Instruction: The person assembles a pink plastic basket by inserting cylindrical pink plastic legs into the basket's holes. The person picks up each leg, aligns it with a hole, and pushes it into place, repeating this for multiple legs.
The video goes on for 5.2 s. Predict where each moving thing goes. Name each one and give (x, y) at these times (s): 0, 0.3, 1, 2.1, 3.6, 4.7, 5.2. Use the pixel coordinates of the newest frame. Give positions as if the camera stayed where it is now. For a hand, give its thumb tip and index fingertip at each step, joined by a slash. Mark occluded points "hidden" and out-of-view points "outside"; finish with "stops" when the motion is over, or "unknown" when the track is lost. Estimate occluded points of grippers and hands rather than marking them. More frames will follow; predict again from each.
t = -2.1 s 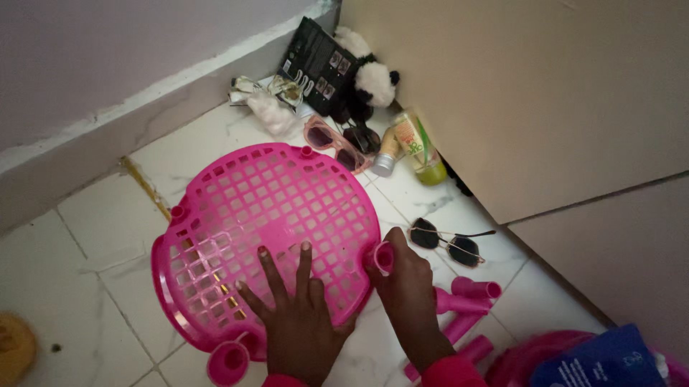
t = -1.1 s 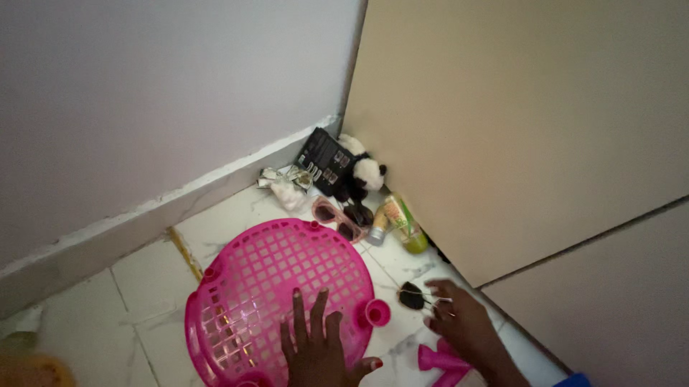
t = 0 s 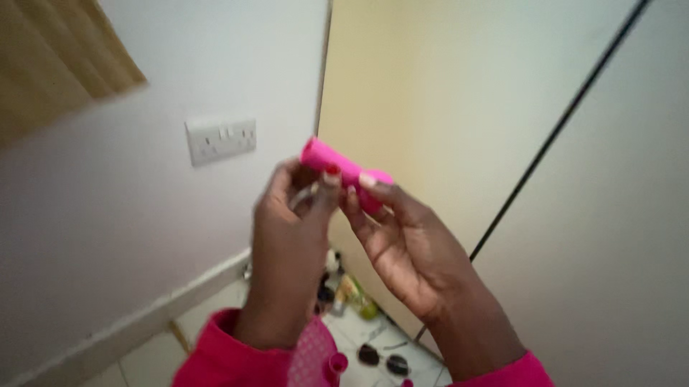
pink flared plastic leg: (344, 172) outside hidden hidden hidden hidden hidden
left hand: (334, 170)/(331, 157) outside unknown
right hand: (371, 180)/(356, 176) outside unknown

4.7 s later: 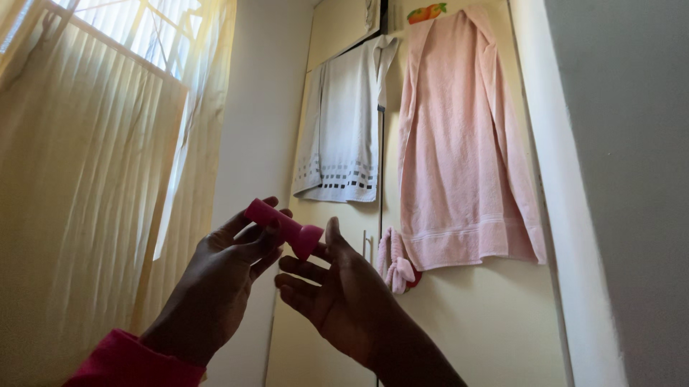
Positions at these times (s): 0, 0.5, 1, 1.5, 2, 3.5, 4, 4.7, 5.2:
pink flared plastic leg: (284, 227) (283, 265) outside outside outside outside outside outside outside
left hand: (269, 237)/(277, 207) (274, 263)/(267, 246) outside/(253, 373) outside outside outside outside outside outside
right hand: (335, 222)/(296, 243) (289, 284)/(295, 259) outside outside outside outside outside outside outside

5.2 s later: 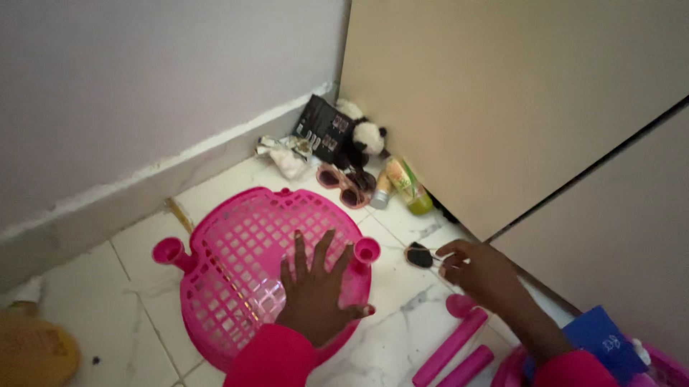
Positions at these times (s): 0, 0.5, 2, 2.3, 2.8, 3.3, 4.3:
pink plastic basket: (277, 277) (268, 263) (268, 263) (268, 263) hidden hidden hidden
pink flared plastic leg: (461, 305) (461, 305) (535, 188) hidden hidden hidden hidden
left hand: (374, 314)/(348, 240) (466, 204)/(422, 74) (501, 267)/(502, 198) unknown
right hand: (448, 275)/(442, 257) (525, 115)/outside (548, 203)/(554, 176) unknown

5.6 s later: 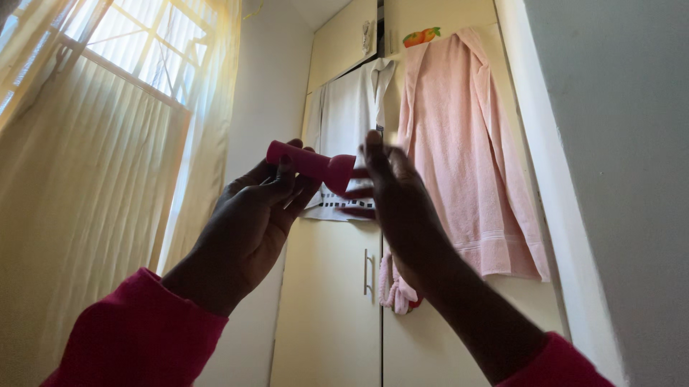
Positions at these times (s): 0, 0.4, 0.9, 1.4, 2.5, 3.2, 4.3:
pink flared plastic leg: (310, 166) (307, 168) (303, 182) (298, 185) (311, 197) (306, 209) (311, 233)
left hand: (293, 176)/(304, 152) (286, 174)/(296, 151) (283, 168)/(303, 177) (293, 188)/(307, 178) (297, 195)/(309, 182) (295, 204)/(303, 189) (301, 233)/(310, 226)
right hand: (370, 137)/(353, 153) (355, 165)/(334, 171) (322, 217)/(312, 180) (320, 220)/(313, 204) (364, 205)/(336, 215) (359, 218)/(336, 215) (342, 249)/(345, 219)

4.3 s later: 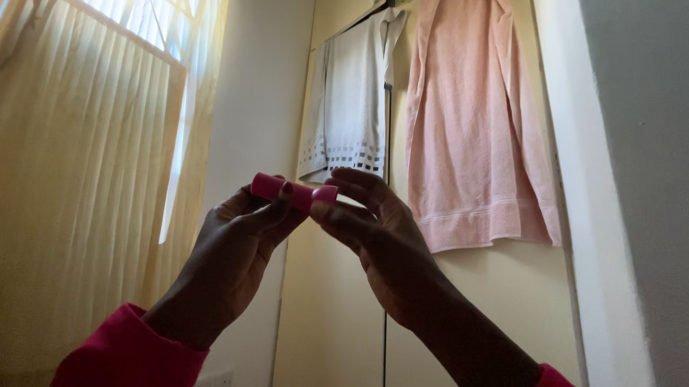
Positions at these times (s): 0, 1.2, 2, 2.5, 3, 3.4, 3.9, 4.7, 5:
pink flared plastic leg: (294, 193) outside outside outside outside outside outside outside outside
left hand: (283, 194)/(294, 187) outside outside outside outside outside outside outside outside
right hand: (327, 209)/(332, 177) outside outside outside outside outside outside outside outside

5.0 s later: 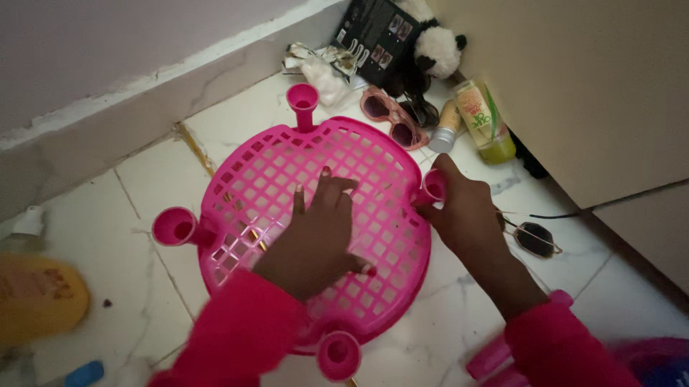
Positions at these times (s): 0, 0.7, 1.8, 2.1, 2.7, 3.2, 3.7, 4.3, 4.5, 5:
pink plastic basket: (314, 232) (308, 234) (348, 199) hidden hidden hidden hidden hidden hidden hidden
pink flared plastic leg: (181, 228) (181, 228) (159, 182) hidden hidden hidden hidden hidden hidden hidden
pink flared plastic leg: (432, 187) (436, 195) (474, 226) hidden hidden hidden hidden hidden hidden hidden
left hand: (370, 276)/(350, 204) (374, 274)/(376, 197) (424, 281)/(413, 174) unknown
right hand: (414, 206)/(431, 171) (415, 208)/(439, 178) (442, 290)/(461, 247) unknown

